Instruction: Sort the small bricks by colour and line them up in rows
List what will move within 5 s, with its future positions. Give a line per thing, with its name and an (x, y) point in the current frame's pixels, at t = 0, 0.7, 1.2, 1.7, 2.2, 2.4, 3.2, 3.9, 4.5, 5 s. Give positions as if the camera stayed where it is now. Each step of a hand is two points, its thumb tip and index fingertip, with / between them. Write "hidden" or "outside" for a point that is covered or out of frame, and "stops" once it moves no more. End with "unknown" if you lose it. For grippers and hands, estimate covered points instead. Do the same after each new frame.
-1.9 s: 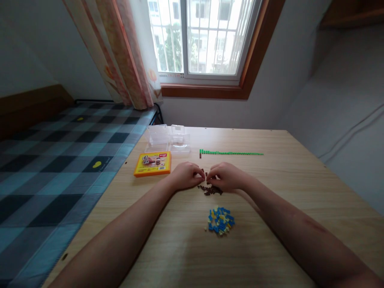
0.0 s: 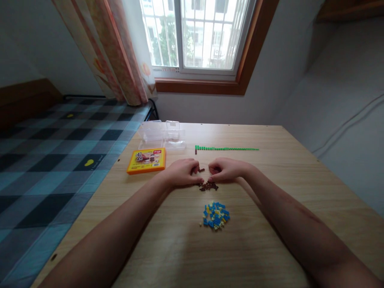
long brown brick: (202, 170) (202, 170) (202, 170) (202, 170) (202, 168) (202, 169) (204, 160) (199, 154) stops
left hand: (202, 182)/(195, 175) (200, 180)/(193, 176) (192, 179)/(192, 176) (188, 176)/(194, 174) (195, 168)/(200, 167) (194, 167)/(201, 167) (192, 165)/(198, 165) stops
right hand: (210, 181)/(218, 176) (215, 180)/(216, 179) (214, 180)/(215, 179) (211, 174)/(213, 175) (207, 171)/(202, 170) (207, 169)/(202, 171) (206, 160)/(204, 163) (202, 155)/(199, 156) (201, 154)/(197, 154) (201, 155)/(197, 154)

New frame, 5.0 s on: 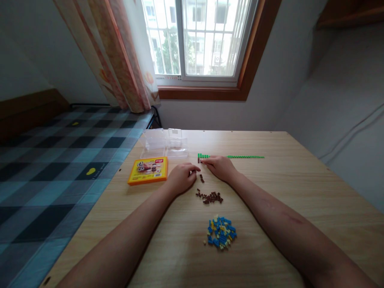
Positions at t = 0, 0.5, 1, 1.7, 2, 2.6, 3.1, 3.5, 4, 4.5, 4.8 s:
small brown brick: (201, 176) (201, 176) (201, 176) (201, 176) (204, 162) stops
right hand: (205, 163)/(201, 162) (205, 164)/(201, 162) (205, 163)/(201, 161) (207, 174)/(202, 176) (207, 162)/(204, 163) (207, 162)/(204, 162) (207, 161)/(204, 162) (207, 161)/(204, 161) (207, 163)/(203, 163) (206, 179)/(203, 181) (206, 178)/(203, 180)

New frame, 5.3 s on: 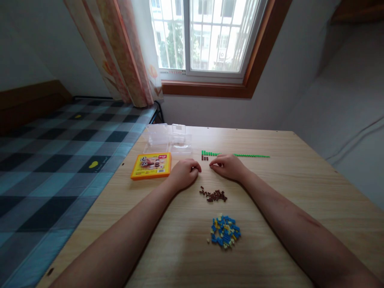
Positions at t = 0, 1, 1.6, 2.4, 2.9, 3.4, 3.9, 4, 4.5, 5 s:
small brown brick: (211, 166) (210, 159) stops
left hand: (195, 170)/(201, 173) (197, 171)/(201, 174) (197, 171)/(201, 174) (199, 182)/(204, 181) (200, 187)/(203, 188) (200, 185)/(203, 187) (201, 183)/(203, 184) (201, 183)/(203, 184) stops
right hand: (213, 167)/(210, 168) (211, 160)/(210, 160) (213, 159)/(210, 159) (213, 166)/(210, 167) (214, 160)/(212, 161) (221, 184)/(218, 184) (220, 200)/(213, 199) (220, 200)/(212, 200) (221, 202)/(217, 202) (226, 208)/(228, 211)

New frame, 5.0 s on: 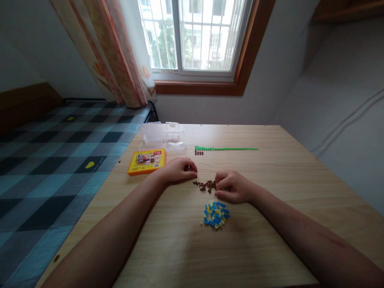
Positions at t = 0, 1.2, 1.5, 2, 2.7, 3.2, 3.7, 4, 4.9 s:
short brown brick: hidden hidden hidden hidden (195, 169) (196, 169) (200, 170) (204, 170) (206, 171)
left hand: (196, 176)/(196, 175) (205, 191)/(201, 173) (202, 196)/(202, 172) (190, 184)/(194, 174) (195, 170)/(194, 171) (193, 167)/(194, 167) (199, 170)/(199, 171) (200, 171)/(203, 171) (190, 172)/(195, 173)
right hand: (216, 195)/(219, 198) (221, 176)/(214, 169) (222, 175)/(214, 169) (223, 175)/(215, 171) (223, 173)/(215, 172) (222, 173)/(215, 171) (220, 173)/(211, 169) (221, 177)/(215, 176) (220, 178)/(220, 182)

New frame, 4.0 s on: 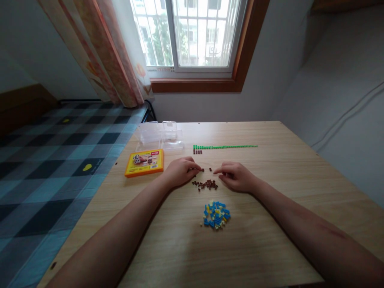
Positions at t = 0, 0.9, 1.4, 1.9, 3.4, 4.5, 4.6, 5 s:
left hand: (198, 171)/(202, 171) (188, 172)/(194, 173) (192, 175)/(196, 176) (193, 177)/(196, 178) (200, 186)/(205, 185) stops
right hand: (221, 176)/(214, 175) (219, 178)/(220, 181) (220, 177)/(218, 179) (215, 189)/(207, 187) (214, 188)/(210, 191) (211, 188)/(210, 190) (212, 186)/(210, 188) (221, 170)/(219, 172)

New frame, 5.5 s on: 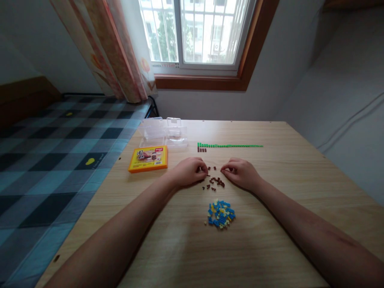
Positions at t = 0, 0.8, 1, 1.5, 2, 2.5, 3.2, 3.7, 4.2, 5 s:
short brown brick: (215, 168) (215, 168) (215, 168) (215, 168) (218, 165) (211, 152) (207, 150) stops
thin brown brick: (209, 175) (212, 173) (212, 173) (220, 171) stops
left hand: (204, 174)/(207, 176) (202, 158)/(203, 160) (197, 154)/(199, 156) (198, 158)/(200, 159) (199, 167)/(209, 168) (199, 165)/(207, 167) (199, 166)/(208, 168) (198, 167)/(208, 168) (198, 165)/(206, 165) (198, 167)/(207, 168)
right hand: (223, 171)/(222, 172) (221, 173)/(215, 172) (220, 175)/(213, 174) (226, 169)/(220, 170) (223, 164)/(219, 165) (214, 153)/(210, 153) (211, 152)/(207, 151) (211, 152)/(207, 151) (211, 152)/(207, 151) (214, 157)/(211, 160)

